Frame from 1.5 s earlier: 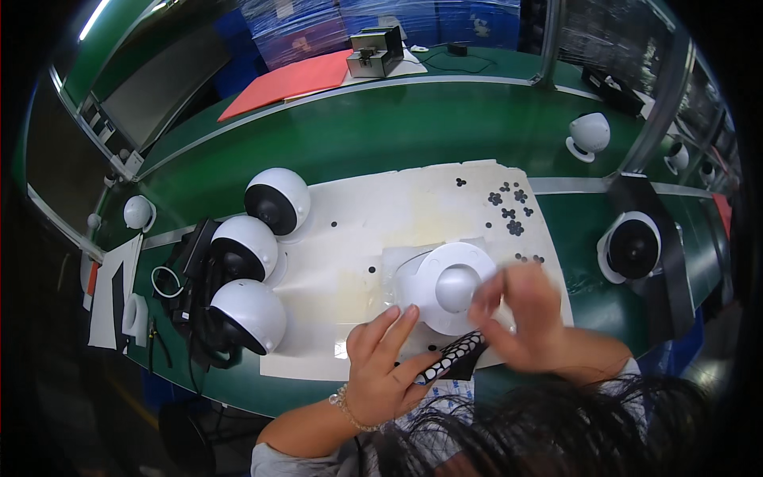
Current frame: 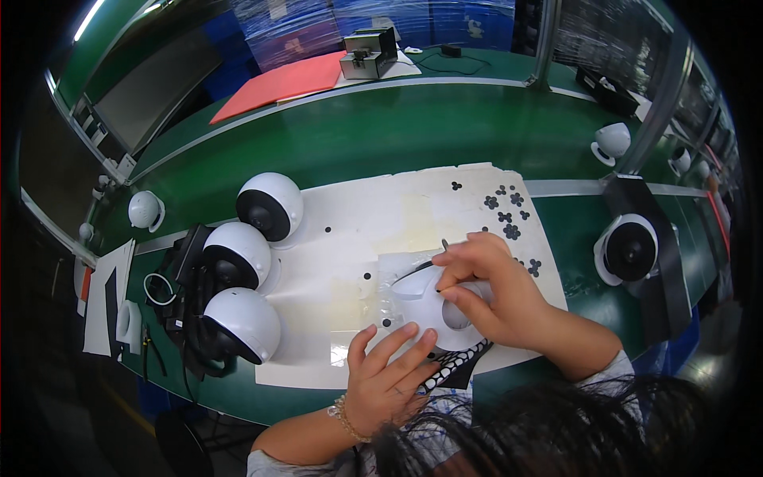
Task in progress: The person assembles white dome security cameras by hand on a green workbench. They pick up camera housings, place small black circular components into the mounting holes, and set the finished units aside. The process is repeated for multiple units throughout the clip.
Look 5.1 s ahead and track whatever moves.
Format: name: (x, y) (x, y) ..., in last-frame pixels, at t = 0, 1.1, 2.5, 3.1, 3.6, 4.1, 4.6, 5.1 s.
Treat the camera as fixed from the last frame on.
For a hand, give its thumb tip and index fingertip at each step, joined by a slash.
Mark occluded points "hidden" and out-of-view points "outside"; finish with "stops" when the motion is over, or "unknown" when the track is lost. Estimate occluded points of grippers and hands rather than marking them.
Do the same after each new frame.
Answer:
white dome camera: (439, 304) (442, 304) (460, 273) (616, 144) stops
white dome camera: (627, 249) (627, 249) (627, 249) (627, 249) (621, 256) (444, 292) stops
black adhesive pad sheet: (457, 366) (452, 372) (465, 368) (479, 368) (468, 386) (450, 369) (441, 363) (436, 355)
left hand: (435, 383)/(429, 363) (437, 372)/(422, 363) (438, 382)/(426, 373) (435, 404)/(465, 378) (431, 414)/(458, 387) (428, 384)/(434, 359) (414, 372)/(424, 357) (415, 363)/(413, 350)
right hand: (454, 294)/(444, 251) (469, 353)/(463, 337) (505, 253)/(492, 255) (500, 201)/(504, 181) (608, 279)/(615, 267) (441, 269)/(429, 243) (480, 360)/(478, 334) (505, 337)/(500, 338)

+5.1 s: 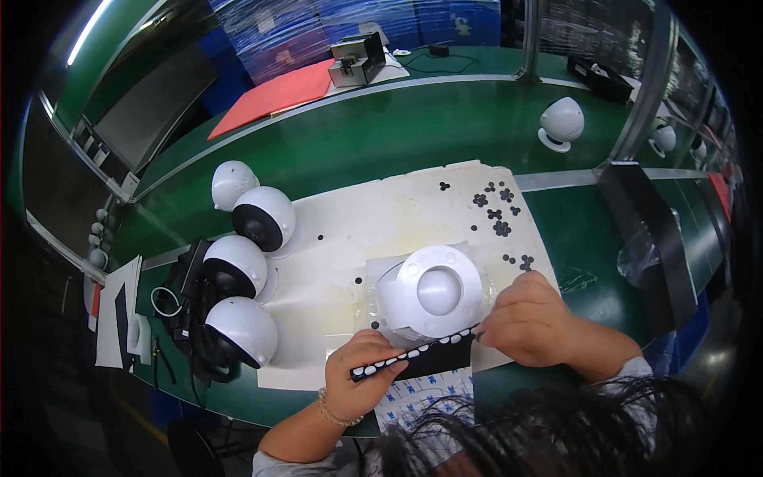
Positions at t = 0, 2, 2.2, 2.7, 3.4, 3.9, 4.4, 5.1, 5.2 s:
black adhesive pad sheet: (421, 355) (432, 370) (433, 368) (434, 366) (433, 367) (429, 367) (423, 374) (441, 361) (441, 361)
left hand: (403, 364)/(399, 351) (404, 388)/(426, 359) (406, 388)/(426, 358) (413, 379)/(421, 360) (415, 377)/(419, 360) (425, 371)/(421, 361) (423, 373)/(419, 363) stops
right hand: (490, 336)/(482, 338) (438, 284)/(424, 244) (440, 291)/(424, 267) (456, 338)/(456, 335) (453, 339)/(452, 332) (464, 357)/(459, 338) (457, 361)/(460, 351) (481, 317)/(479, 311) (480, 318)/(478, 312)

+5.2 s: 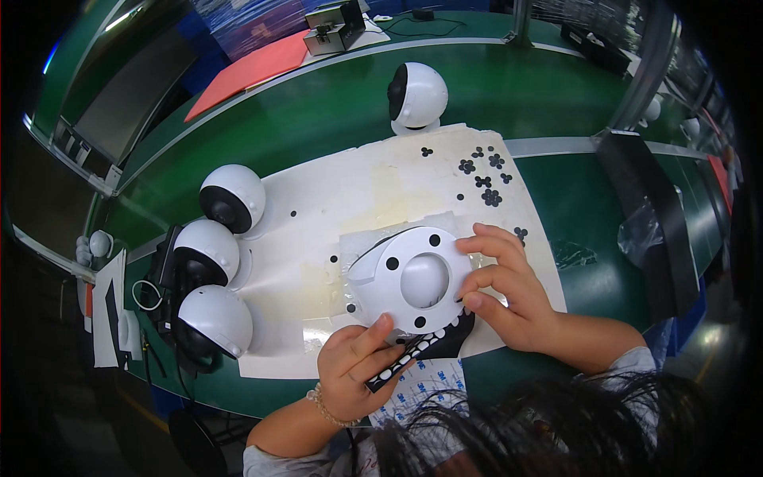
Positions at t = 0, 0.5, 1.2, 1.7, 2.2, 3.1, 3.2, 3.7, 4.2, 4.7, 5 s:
white dome camera: (412, 278) (413, 278) (414, 276) (408, 270) (432, 86) (464, 76) stops
white dome camera: (417, 98) (417, 98) (417, 98) (417, 98) (417, 98) (406, 272) stops
black adhesive pad sheet: (426, 348) (426, 348) (426, 347) (429, 344) (442, 345) (424, 357) (414, 350) (400, 351) (388, 356) (376, 364) (420, 347)
left hand: (401, 363)/(396, 349) (401, 361)/(398, 349) (402, 361)/(398, 348) (403, 363)/(400, 348) (401, 376)/(411, 334) (396, 380)/(405, 355) (391, 364)/(391, 350) (379, 363)/(383, 344) (383, 363)/(388, 341) (395, 360)/(393, 347) (392, 364)/(395, 347)
right hand: (468, 303)/(465, 295) (468, 302)/(466, 294) (467, 304)/(463, 292) (456, 258)/(442, 254) (422, 131)/(430, 124) (413, 237)/(405, 221) (436, 241)/(436, 192) (460, 338)/(452, 316) (453, 345)/(434, 342) (418, 395)/(399, 379) (460, 262)/(456, 189)

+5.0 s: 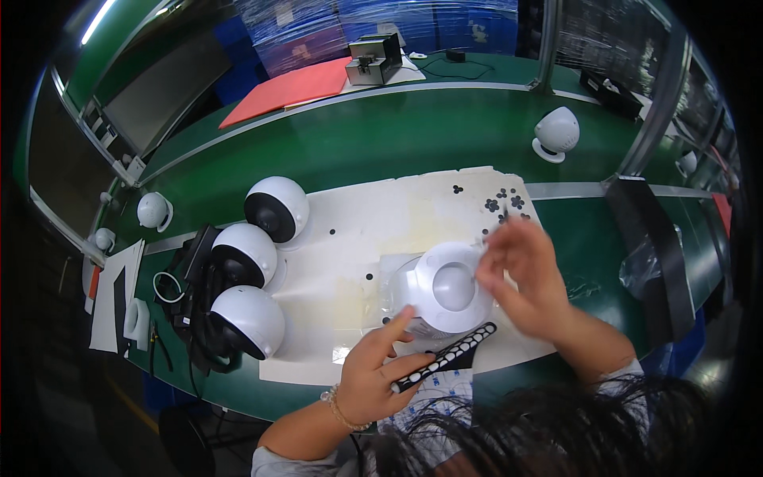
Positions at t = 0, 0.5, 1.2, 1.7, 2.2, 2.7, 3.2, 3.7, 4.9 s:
white dome camera: (442, 289) (446, 300) (444, 296) (435, 298) (437, 295) (440, 294) (444, 293) (451, 290) (525, 131)
black adhesive pad sheet: (447, 357) (435, 368) (437, 366) (437, 366) (438, 365) (436, 366) (439, 364) (433, 367) hidden
left hand: (419, 372)/(426, 354) (413, 384)/(422, 362) (412, 387)/(425, 358) (410, 395)/(426, 359) (416, 375)/(421, 360) (418, 372)/(424, 355) (414, 373)/(425, 355) (412, 374)/(421, 355) (430, 392)/(450, 370)
right hand: (489, 281)/(495, 220) (487, 271)/(487, 198) (469, 278)/(467, 228) (457, 290)/(445, 263) (461, 332)/(462, 328) (469, 342)/(466, 328) (476, 371)/(479, 363) (491, 318)/(492, 316) (520, 166)/(520, 163)

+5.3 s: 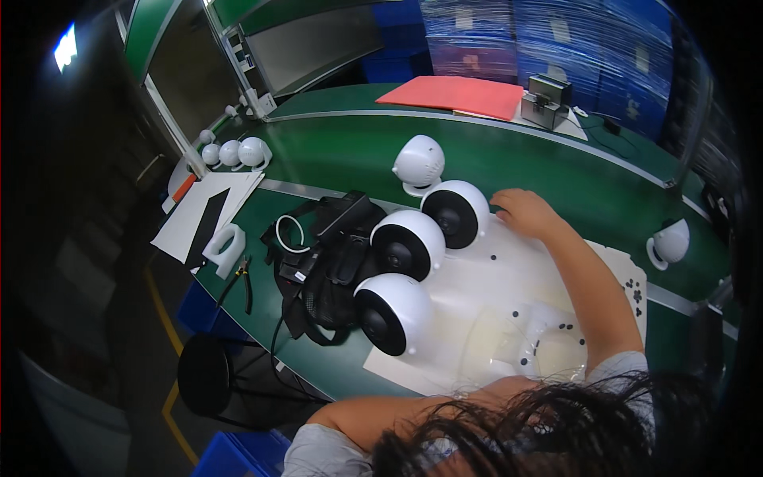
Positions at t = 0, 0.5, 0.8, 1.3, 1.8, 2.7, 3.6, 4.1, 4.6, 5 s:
white dome camera: (418, 165) (442, 162) (525, 176) (593, 354) (599, 352) (599, 352) (591, 359) (593, 358) (585, 362) (591, 357)
left hand: (523, 420)/(544, 410) (517, 431)/(521, 425) (518, 429)/(548, 418) (530, 419)/(544, 402) (532, 409)/(527, 399) (530, 410)/(525, 397) (518, 422)/(545, 406) stops
right hand: (504, 211)/(496, 203) (459, 209)/(453, 203) (529, 174)/(536, 167) (617, 337)/(611, 323) (583, 416)/(603, 386) (599, 413)/(619, 400) (618, 343)/(646, 285) (625, 350)/(646, 323) (592, 356)/(613, 311) (596, 388)/(603, 375)

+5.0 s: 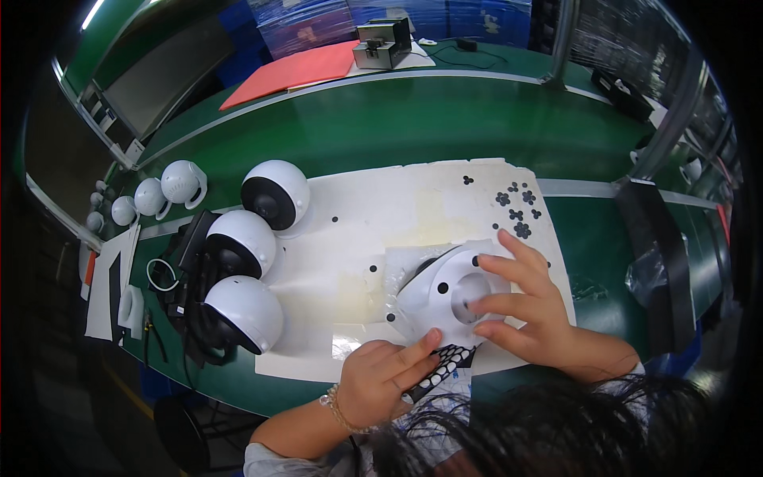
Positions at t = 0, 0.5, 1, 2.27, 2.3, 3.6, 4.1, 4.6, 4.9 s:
white dome camera: (452, 296) (452, 296) (453, 294) (456, 293) (457, 293) (518, 114) (538, 118) stops
white dome camera: (184, 184) (184, 184) (184, 184) (184, 184) (184, 184) (184, 184) (209, 151) (384, 210) (442, 306)
black adhesive pad sheet: (440, 370) (439, 368) (431, 371) (439, 366) (440, 365) hidden hidden (471, 364) (438, 354)
left hand: (413, 385)/(432, 358) (420, 379)/(427, 359) (420, 377)/(430, 357) (414, 378)/(426, 356) (414, 378)/(426, 356) (422, 394)/(447, 365) (418, 394)/(449, 360) (407, 398)/(443, 366) (421, 366)/(413, 352)
right hand: (481, 326)/(480, 311) (476, 338)/(475, 335) (471, 364)/(469, 349) (511, 285)/(499, 269) (506, 278)/(492, 266) (499, 149)/(500, 146) (317, 188)/(310, 179) (493, 160)/(477, 167) (495, 281)/(486, 273)

